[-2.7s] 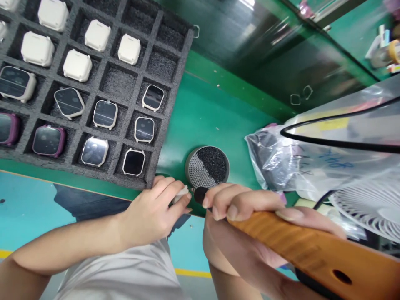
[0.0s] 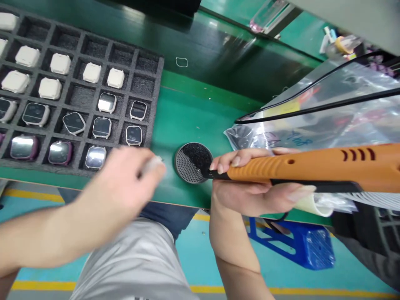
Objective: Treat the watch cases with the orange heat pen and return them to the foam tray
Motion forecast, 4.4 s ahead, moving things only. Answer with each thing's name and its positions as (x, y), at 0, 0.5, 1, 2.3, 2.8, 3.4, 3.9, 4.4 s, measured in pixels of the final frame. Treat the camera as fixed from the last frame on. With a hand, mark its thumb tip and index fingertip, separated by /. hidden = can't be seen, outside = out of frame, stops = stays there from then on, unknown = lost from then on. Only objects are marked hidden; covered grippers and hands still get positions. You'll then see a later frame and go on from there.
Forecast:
orange heat pen: (306, 169) (292, 182) (274, 198) hidden (289, 182) (274, 200) (257, 200) (254, 200)
white watch case: (143, 154) (174, 185) stops

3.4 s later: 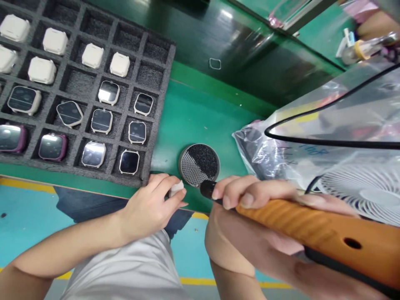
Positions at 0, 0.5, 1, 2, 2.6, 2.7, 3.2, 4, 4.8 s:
orange heat pen: (316, 231) (290, 227) (284, 224) (279, 226) (277, 228) (277, 227) (268, 223) (322, 210) (320, 227)

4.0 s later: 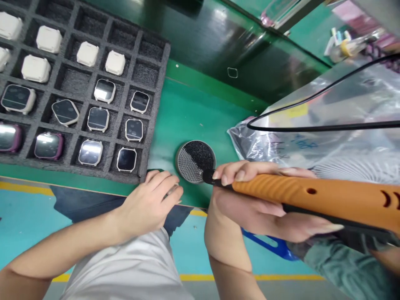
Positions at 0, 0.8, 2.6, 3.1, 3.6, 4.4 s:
orange heat pen: (309, 197) (308, 212) (313, 197) (307, 196) (308, 222) (276, 218)
right hand: (373, 239)/(292, 175) outside/(296, 183) (331, 225)/(284, 174) (321, 221)/(281, 175) unknown

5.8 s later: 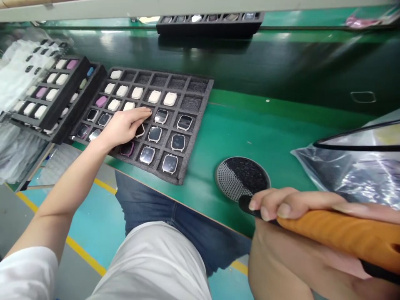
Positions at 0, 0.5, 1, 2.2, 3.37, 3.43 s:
orange heat pen: hidden hidden outside (323, 220) (383, 202) (381, 196)
white watch case: (129, 106) (128, 106) hidden (212, 201) stops
left hand: (143, 118)/(151, 115) (135, 109)/(126, 101) unknown

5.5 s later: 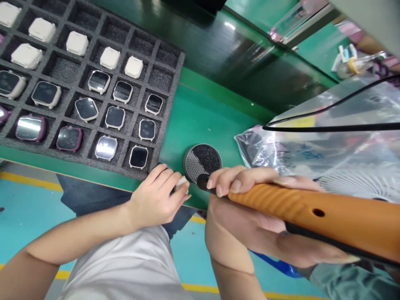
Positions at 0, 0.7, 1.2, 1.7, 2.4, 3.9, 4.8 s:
orange heat pen: hidden (284, 209) (287, 208) (310, 183) (307, 206) (312, 183) (309, 203)
left hand: (187, 193)/(187, 184) (187, 194)/(187, 185) (187, 194)/(186, 185) (183, 193)/(185, 180) (177, 191)/(186, 183) stops

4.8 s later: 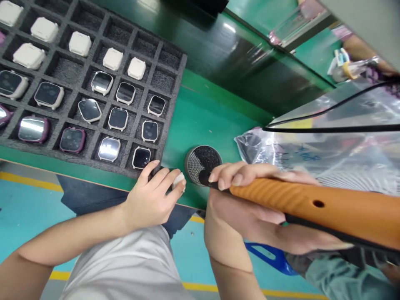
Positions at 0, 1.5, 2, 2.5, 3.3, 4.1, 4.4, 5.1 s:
orange heat pen: (309, 205) (295, 197) (270, 190) (256, 186) (332, 179) (315, 178) (331, 190) (293, 196)
white watch case: (178, 179) (177, 179) (137, 140) (46, 59) (68, 67) stops
white watch case: (29, 56) (29, 56) (29, 56) (29, 56) (165, 162) (173, 176) (175, 178) (176, 178)
left hand: (177, 193)/(183, 183) (182, 189)/(183, 181) (138, 136)/(148, 134) (54, 84)/(68, 64) (164, 173)/(172, 167) (171, 181)/(179, 180) (176, 185)/(181, 181) (179, 186)/(180, 181)
right hand: (388, 250)/(283, 176) (301, 231)/(247, 173) unknown

